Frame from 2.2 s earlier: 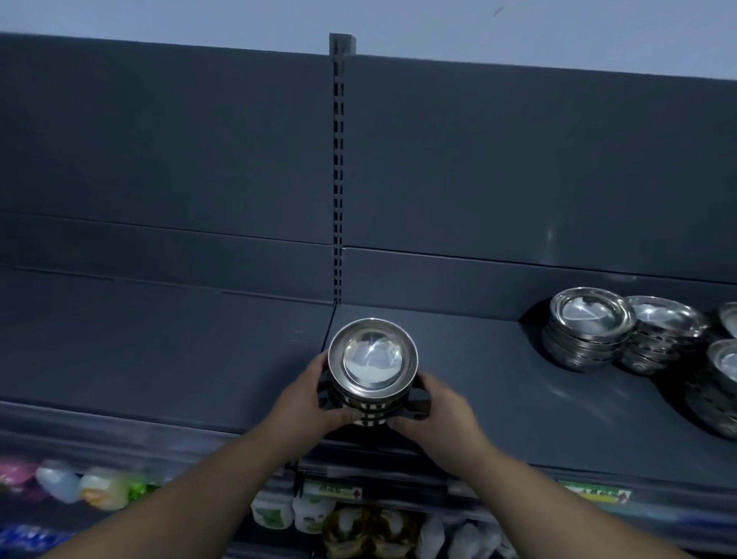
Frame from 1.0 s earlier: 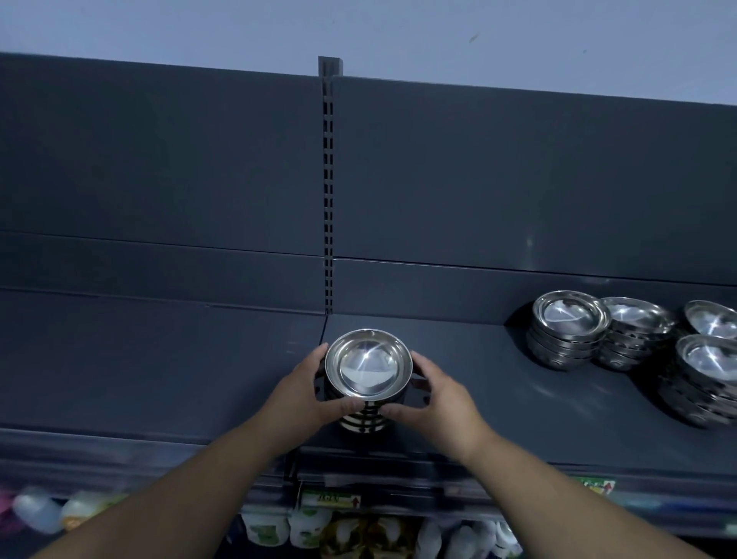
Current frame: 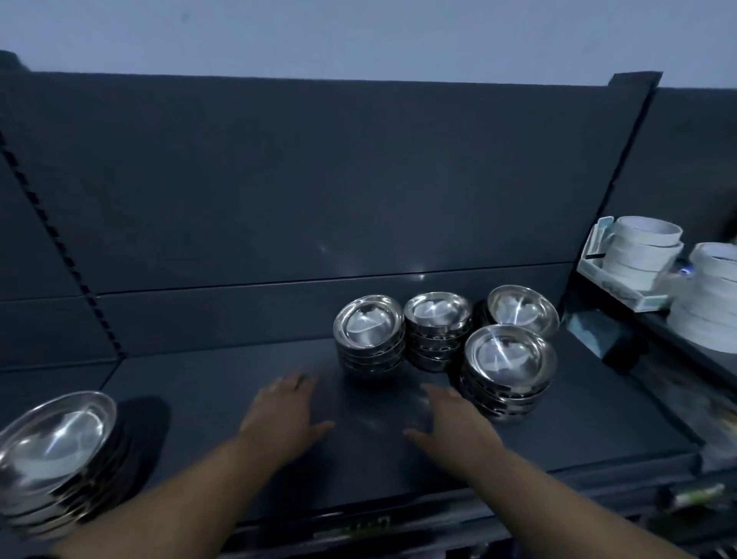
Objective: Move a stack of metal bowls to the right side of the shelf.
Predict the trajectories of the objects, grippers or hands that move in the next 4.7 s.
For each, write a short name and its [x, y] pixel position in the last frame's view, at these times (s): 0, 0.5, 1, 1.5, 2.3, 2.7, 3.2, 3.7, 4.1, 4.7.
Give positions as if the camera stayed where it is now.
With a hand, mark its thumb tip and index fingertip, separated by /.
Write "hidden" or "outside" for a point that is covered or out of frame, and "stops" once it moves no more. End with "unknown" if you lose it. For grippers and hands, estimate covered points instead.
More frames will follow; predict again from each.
stack of steel bowls: [370, 335] [370, 335] [359, 345] [282, 395] [247, 420] [249, 420] [251, 422] [248, 420] [253, 420] [256, 420]
left hand: [337, 419]/[318, 368] [362, 395]/[339, 348] [362, 401]/[337, 352] [304, 456]/[264, 411] [253, 480]/[220, 403] [250, 482]/[211, 392] [243, 472]/[203, 384] [238, 466]/[201, 372] [242, 474]/[201, 381] [244, 477]/[220, 395]
right hand: [402, 431]/[422, 380] [387, 401]/[408, 348] [376, 392]/[395, 355] [313, 444]/[316, 396] [268, 473]/[289, 394] [263, 476]/[291, 394] [262, 471]/[292, 389] [260, 458]/[289, 377] [269, 473]/[302, 382] [268, 472]/[290, 393]

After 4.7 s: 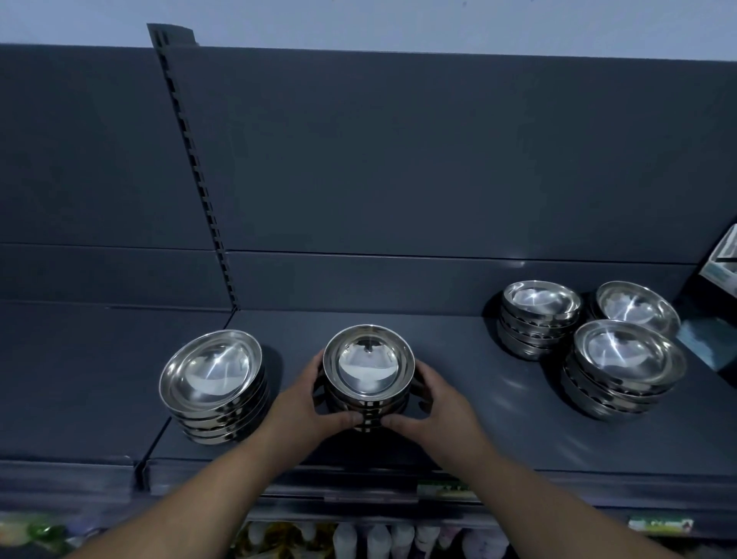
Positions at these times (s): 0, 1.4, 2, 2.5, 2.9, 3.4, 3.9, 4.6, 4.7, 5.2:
stack of steel bowls: [622, 368] [622, 368] [622, 368] [615, 372] [540, 379] [505, 387] [510, 384] stops
left hand: [362, 423]/[338, 349] [505, 412]/[493, 338] [597, 431]/[559, 369] [602, 427]/[564, 377] [530, 439]/[491, 382] [508, 456]/[468, 377] [513, 444]/[484, 379] [517, 432]/[460, 345] [519, 432]/[455, 343] [514, 436]/[470, 353]
right hand: [380, 423]/[399, 357] [566, 468]/[588, 430] [651, 431]/[650, 390] [636, 430]/[627, 384] [561, 439]/[555, 389] [522, 449]/[521, 380] [522, 441]/[527, 361] [524, 429]/[535, 354] [523, 429]/[534, 359] [521, 435]/[531, 368]

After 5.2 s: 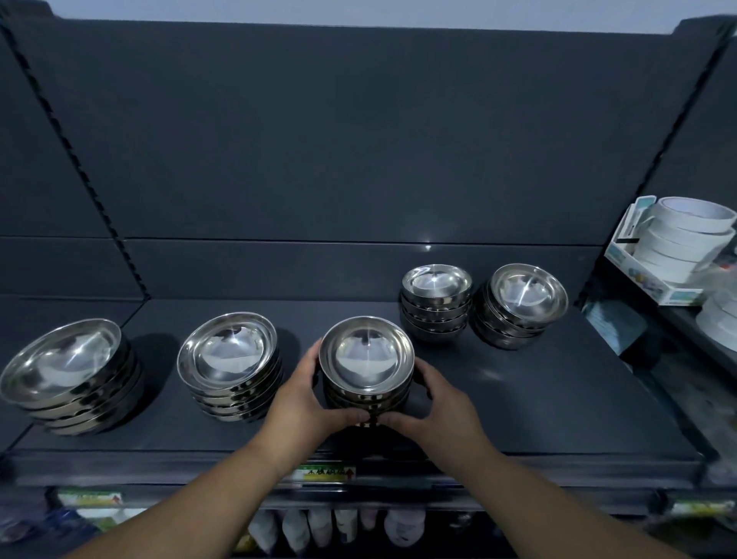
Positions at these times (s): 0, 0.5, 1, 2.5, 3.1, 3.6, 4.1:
left hand: [368, 420]/[336, 338] [369, 418]/[320, 331] [370, 422]/[327, 338] [366, 409]/[324, 331] [368, 425]/[319, 341] [356, 425]/[326, 363] [378, 389]/[335, 320]
right hand: [377, 418]/[405, 351] [375, 419]/[405, 345] [381, 422]/[404, 347] [384, 409]/[406, 339] [388, 422]/[415, 349] [386, 416]/[402, 361] [430, 419]/[446, 378]

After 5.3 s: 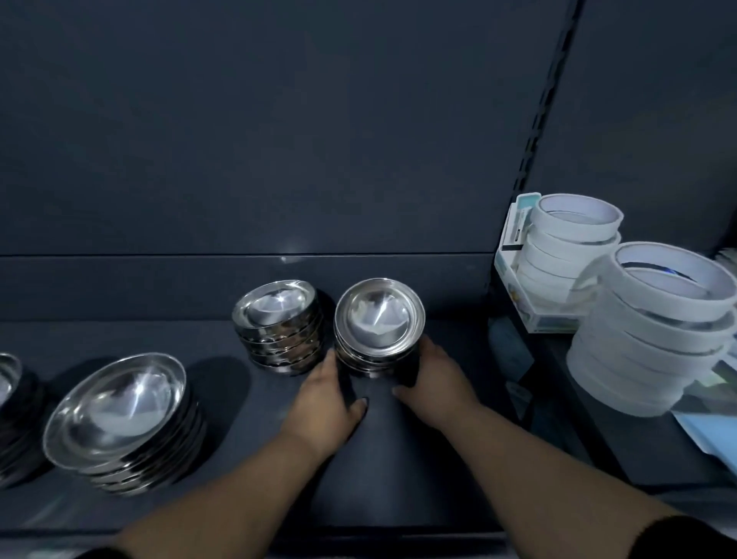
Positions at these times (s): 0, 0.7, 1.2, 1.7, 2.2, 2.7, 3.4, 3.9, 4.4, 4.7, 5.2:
stack of steel bowls: [379, 326] [434, 391] [464, 428] [462, 425] [461, 431] [459, 431] [460, 431] [462, 433] [460, 430] [460, 435] [455, 426]
left hand: [368, 399]/[332, 342] [396, 474]/[398, 411] [443, 506]/[404, 402] [456, 493]/[424, 397] [461, 494]/[425, 410] [458, 493]/[429, 410] [447, 495]/[416, 395] [454, 486]/[402, 375] [452, 485]/[401, 375] [454, 483]/[400, 375] [449, 506]/[391, 391]
right hand: [392, 390]/[410, 335] [453, 459]/[458, 412] [471, 513]/[499, 427] [481, 494]/[515, 407] [482, 495]/[524, 420] [475, 501]/[519, 419] [469, 500]/[514, 416] [480, 491]/[524, 423] [483, 491]/[524, 418] [484, 490]/[522, 412] [475, 510]/[520, 402]

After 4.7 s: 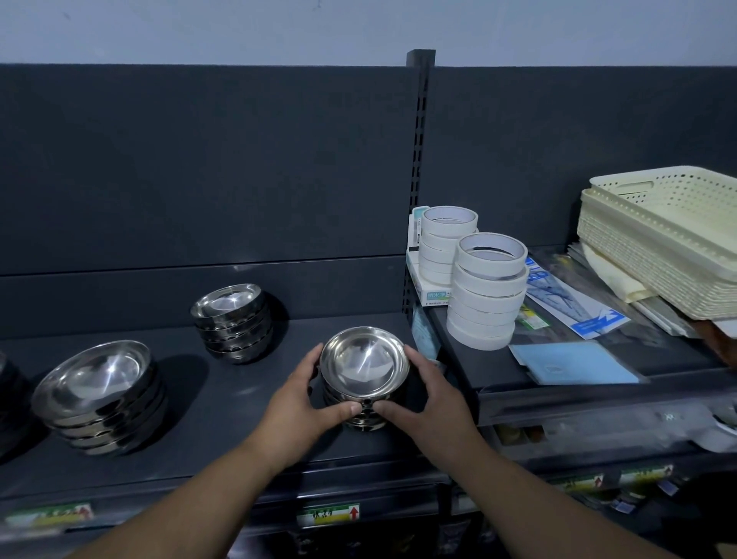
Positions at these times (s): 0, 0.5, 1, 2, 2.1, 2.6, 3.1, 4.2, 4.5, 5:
left hand: [359, 410]/[324, 342] [357, 428]/[318, 356] [356, 426]/[331, 372] [368, 421]/[336, 360] [368, 422]/[338, 359] [370, 425]/[342, 363] [372, 420]/[338, 358] [323, 447]/[288, 395] [262, 423]/[246, 377] [172, 319]/[159, 273]
right hand: [378, 409]/[399, 348] [377, 430]/[413, 354] [382, 425]/[401, 373] [381, 422]/[408, 362] [382, 421]/[407, 361] [380, 425]/[402, 366] [378, 424]/[406, 365] [369, 469]/[378, 434] [287, 481]/[293, 439] [207, 355]/[225, 316]

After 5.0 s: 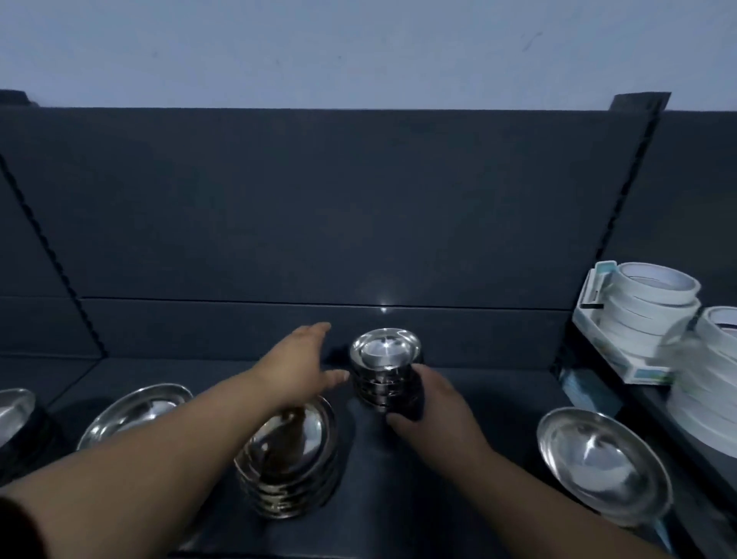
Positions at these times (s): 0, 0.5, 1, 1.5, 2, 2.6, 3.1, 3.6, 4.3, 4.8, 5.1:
stack of steel bowls: [385, 368] [388, 361] [409, 357] [455, 386] [445, 453] [435, 448] stops
left hand: [350, 371]/[328, 316] [366, 388]/[367, 323] [387, 393]/[393, 333] [457, 449]/[409, 340] [479, 548]/[397, 403] [432, 517]/[403, 432] [427, 513]/[400, 421] [433, 516]/[394, 418] [430, 502]/[394, 410] [444, 547]/[374, 448] [435, 514]/[406, 449]
right hand: [386, 417]/[397, 370] [378, 404]/[430, 334] [397, 398]/[453, 331] [432, 443]/[506, 346] [442, 519]/[497, 409] [439, 516]/[465, 435] [439, 520]/[467, 437] [453, 523]/[474, 434] [465, 489]/[476, 417] [457, 532]/[486, 455] [448, 521]/[465, 453]

